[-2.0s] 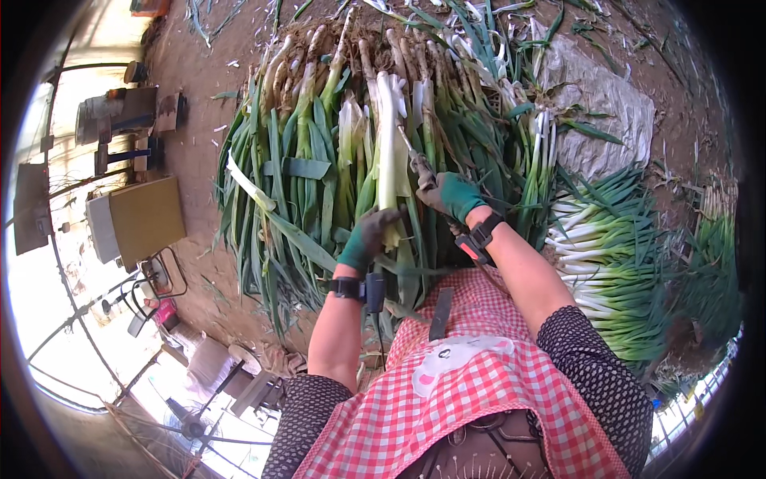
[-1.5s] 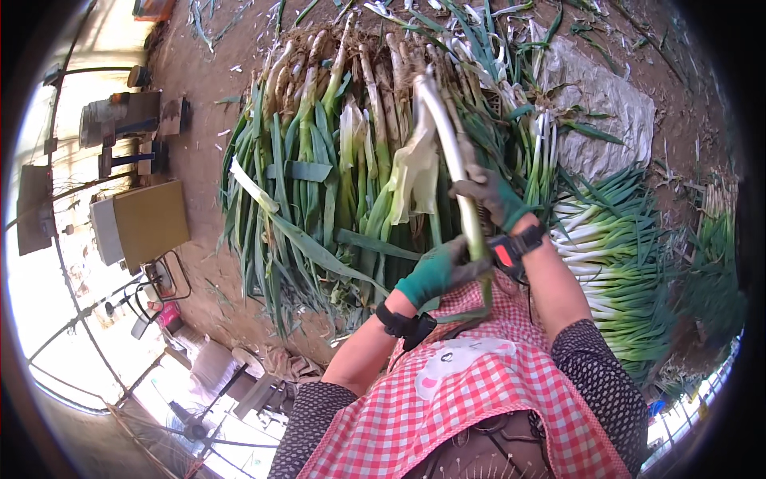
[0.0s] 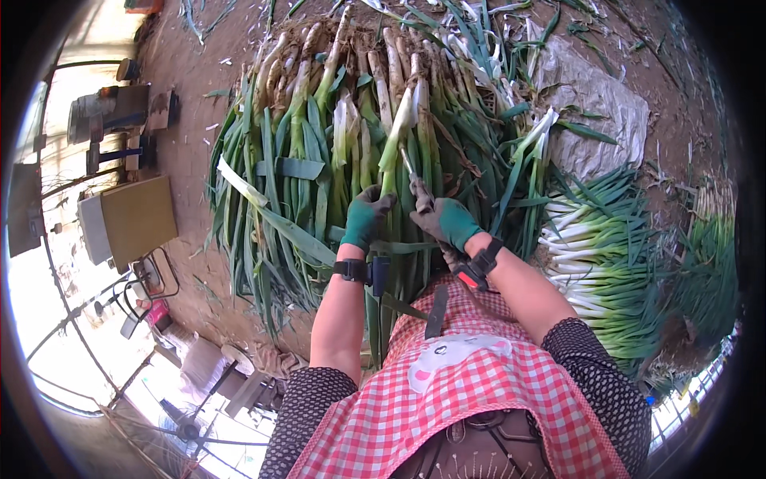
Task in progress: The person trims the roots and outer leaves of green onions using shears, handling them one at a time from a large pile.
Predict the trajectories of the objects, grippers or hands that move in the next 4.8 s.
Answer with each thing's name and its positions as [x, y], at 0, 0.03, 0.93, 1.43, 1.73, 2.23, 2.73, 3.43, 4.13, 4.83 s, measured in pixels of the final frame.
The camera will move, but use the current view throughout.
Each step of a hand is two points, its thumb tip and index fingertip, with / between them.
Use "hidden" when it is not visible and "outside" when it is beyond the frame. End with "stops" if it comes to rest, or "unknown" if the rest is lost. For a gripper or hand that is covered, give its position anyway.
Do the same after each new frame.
metal air-gun trimming tool with hose: [418, 188] [417, 182] [429, 129] [459, 148] [559, 140] [480, 197] [441, 181] [400, 198] [392, 160] [430, 168]
slender green onion: [387, 180] [386, 180] [392, 185] [461, 193] [561, 183] [524, 175] hidden hidden hidden hidden
thick green onion with fanned leaves: hidden hidden hidden hidden [427, 148] [429, 157] [426, 166] [382, 197] [380, 196] [430, 198]
left hand: [388, 192]/[384, 187] [391, 193]/[386, 187] [385, 199]/[397, 201] [464, 217]/[455, 192] [427, 199]/[413, 185] [435, 194]/[418, 180] [403, 204]/[403, 200] [362, 196]/[384, 199] [358, 199]/[387, 205] [436, 221]/[430, 208]
right hand: [409, 213]/[428, 214] [412, 205]/[430, 208] [414, 143]/[429, 154] [445, 170]/[453, 161] [550, 143]/[553, 142] [488, 211]/[492, 207] [435, 207]/[446, 207] [403, 213]/[420, 213] [384, 169]/[398, 170] [424, 184]/[427, 165]

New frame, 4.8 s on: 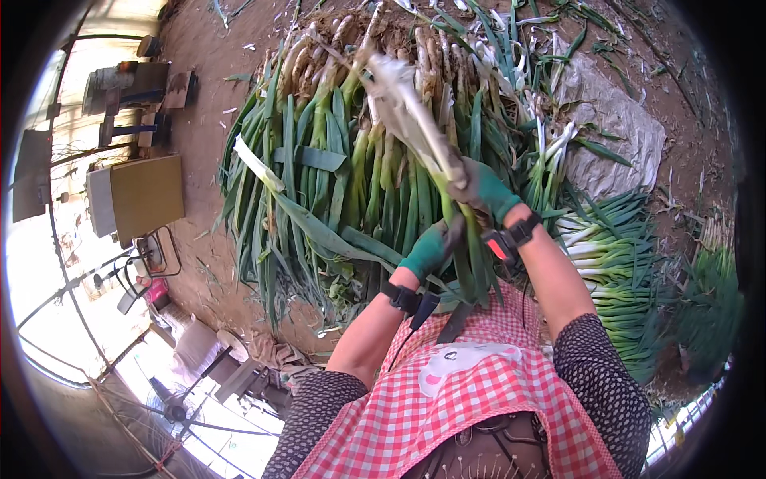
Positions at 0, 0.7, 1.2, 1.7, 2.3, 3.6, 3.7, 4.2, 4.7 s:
metal air-gun trimming tool with hose: [455, 168] [527, 172] [434, 229] [458, 243] [432, 183] [434, 260] [434, 262] [438, 192] [639, 211]
thin green onion: hidden [390, 177] [392, 187] [396, 194] [416, 199] [399, 215] [397, 214] [444, 237] [636, 229]
long onion leaf with white sheath: [288, 206] [288, 206] [288, 206] [288, 206] [288, 206] [288, 206] [288, 206] [288, 206] [254, 219]
left hand: [454, 222]/[449, 208] [397, 194]/[379, 192] [400, 198]/[398, 192] [406, 208]/[398, 202] [417, 217]/[405, 210] [408, 226]/[407, 223] [409, 226]/[408, 221] [439, 256]/[431, 233] [264, 237]/[243, 229]
right hand: [447, 183]/[452, 164] [521, 193]/[526, 185] [438, 248]/[443, 241] [460, 267]/[469, 262] [427, 197]/[439, 201] [439, 281]/[450, 280] [438, 280]/[449, 280] [429, 211]/[433, 203] [622, 215]/[628, 195]

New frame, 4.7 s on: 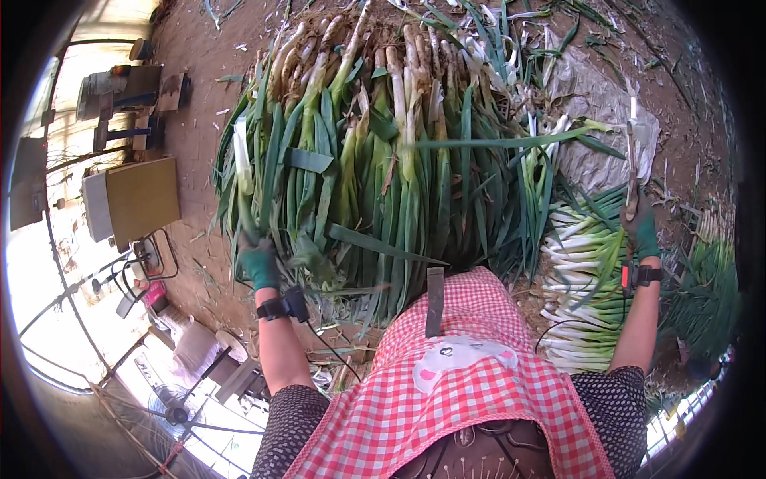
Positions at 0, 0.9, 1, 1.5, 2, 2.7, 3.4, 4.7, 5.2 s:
metal air-gun trimming tool with hose: [632, 198] [451, 207] [429, 221] [423, 232] [427, 229] [411, 171] [404, 121] [448, 171] [606, 155]
green onion with dirty stem: hidden [370, 164] [377, 172] [387, 174] [390, 176] [392, 182] [401, 177] [394, 197] [531, 242]
left hand: [259, 235]/[238, 228] [377, 180]/[376, 178] [375, 179]/[377, 178] [383, 184]/[384, 191] [382, 183]/[387, 191] [383, 186]/[386, 194] [403, 191]/[404, 205] [393, 185]/[365, 165] [395, 169]/[374, 158]
right hand: [615, 201]/[620, 181] [443, 238]/[450, 229] [429, 250]/[437, 243] [422, 245]/[431, 252] [424, 257]/[434, 262] [401, 190]/[408, 199] [402, 137]/[411, 142] [443, 178]/[436, 169] [586, 172]/[590, 159]

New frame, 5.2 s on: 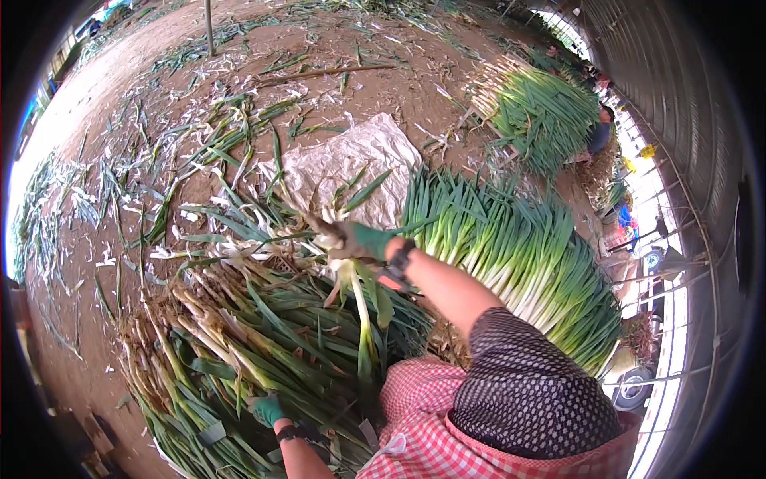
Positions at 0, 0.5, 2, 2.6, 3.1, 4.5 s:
metal air-gun trimming tool with hose: [326, 229] [315, 369] [234, 367] [334, 378] [303, 284] [320, 387]
green onion with dirty stem: [365, 335] [351, 318] [351, 318] [351, 318] hidden hidden
large leafy green onion: hidden [258, 436] [272, 402] [282, 401] [287, 345] [323, 306]
long white-stemmed green onion: hidden hidden hidden hidden [261, 378] [278, 390]
left hand: [264, 387]/[247, 394] [254, 419]/[253, 419] [283, 410]/[305, 411] [294, 409]/[309, 395] [310, 386]/[295, 380] [282, 414]/[280, 409]
right hand: [327, 262]/[323, 245] [326, 383]/[325, 379] [240, 377]/[249, 369] [350, 394]/[348, 383] [309, 318]/[295, 301] [329, 396]/[338, 387]

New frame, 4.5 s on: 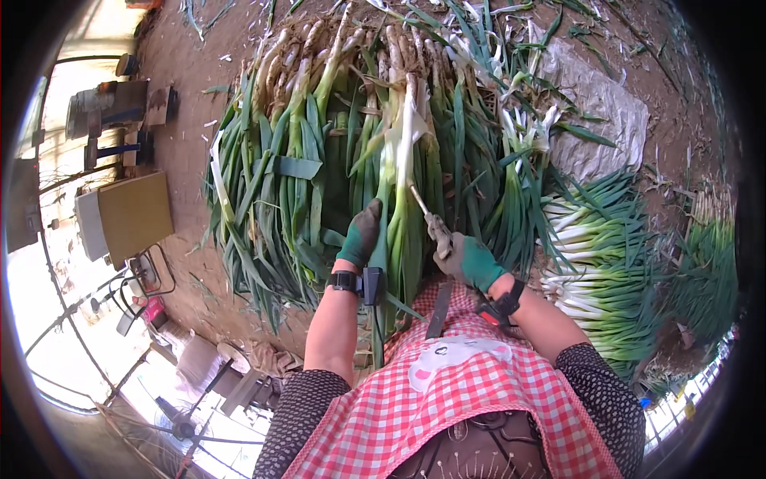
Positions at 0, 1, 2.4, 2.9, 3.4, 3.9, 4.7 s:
metal air-gun trimming tool with hose: [434, 228] [439, 163] [466, 195] [416, 224] [427, 198] [412, 145] [508, 162]
long white-stemmed green onion: [401, 192] [416, 195] [518, 175] [518, 175] hidden hidden hidden
thick broad-leaved green onion: hidden [400, 141] [392, 152] [372, 165] [399, 169] [400, 194] [495, 199]
left hand: [372, 210]/[375, 205] [394, 226]/[399, 216] [395, 192]/[384, 171] [345, 204]/[369, 208] [378, 218]/[378, 209] [387, 228]/[393, 230] [421, 219]/[416, 207]
right hand: [434, 243]/[445, 243] [421, 176]/[431, 180] [456, 223]/[467, 223] [416, 241]/[426, 240] [419, 219]/[434, 217] [403, 160]/[415, 163] [481, 169]/[491, 157]

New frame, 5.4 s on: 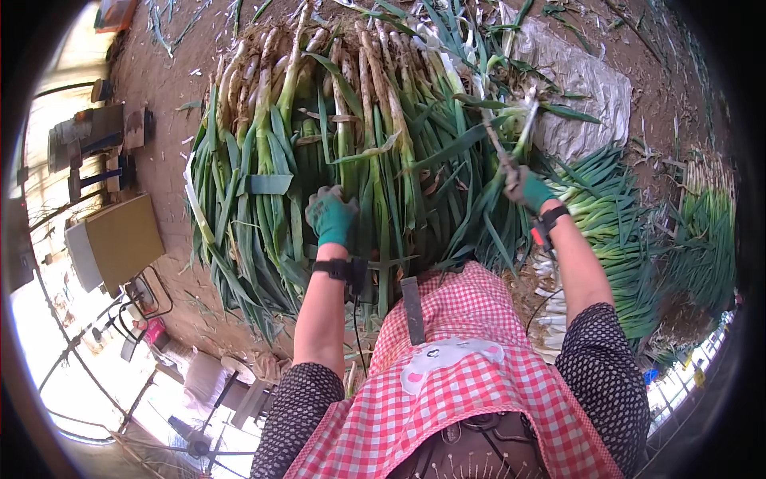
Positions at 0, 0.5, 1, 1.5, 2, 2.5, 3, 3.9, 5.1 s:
metal air-gun trimming tool with hose: [507, 165] [391, 220] [364, 157] [369, 160] [383, 181] [577, 182] [400, 220] [370, 192] [329, 178]
small thin green onion: [343, 186] [352, 200] [368, 209] [376, 232] [415, 234] [571, 214] hidden hidden hidden
thick green onion with muddy roots: [263, 150] [263, 150] [263, 150] [263, 150] [263, 150] [260, 148] [318, 165] [321, 169] [332, 206]
left hand: [344, 199]/[328, 187] [361, 226]/[361, 220] [380, 241]/[377, 229] [389, 269]/[391, 262] [431, 289]/[429, 270] [267, 185]/[243, 183] [346, 225]/[341, 217] [336, 220]/[321, 218] [314, 222]/[341, 215]
right hand: [501, 173]/[505, 169] [389, 244]/[403, 243] [361, 169]/[372, 172] [364, 174]/[376, 180] [374, 198]/[382, 192] [559, 186]/[568, 166] [406, 244]/[415, 235] [370, 207]/[375, 201] [328, 190]/[339, 180]

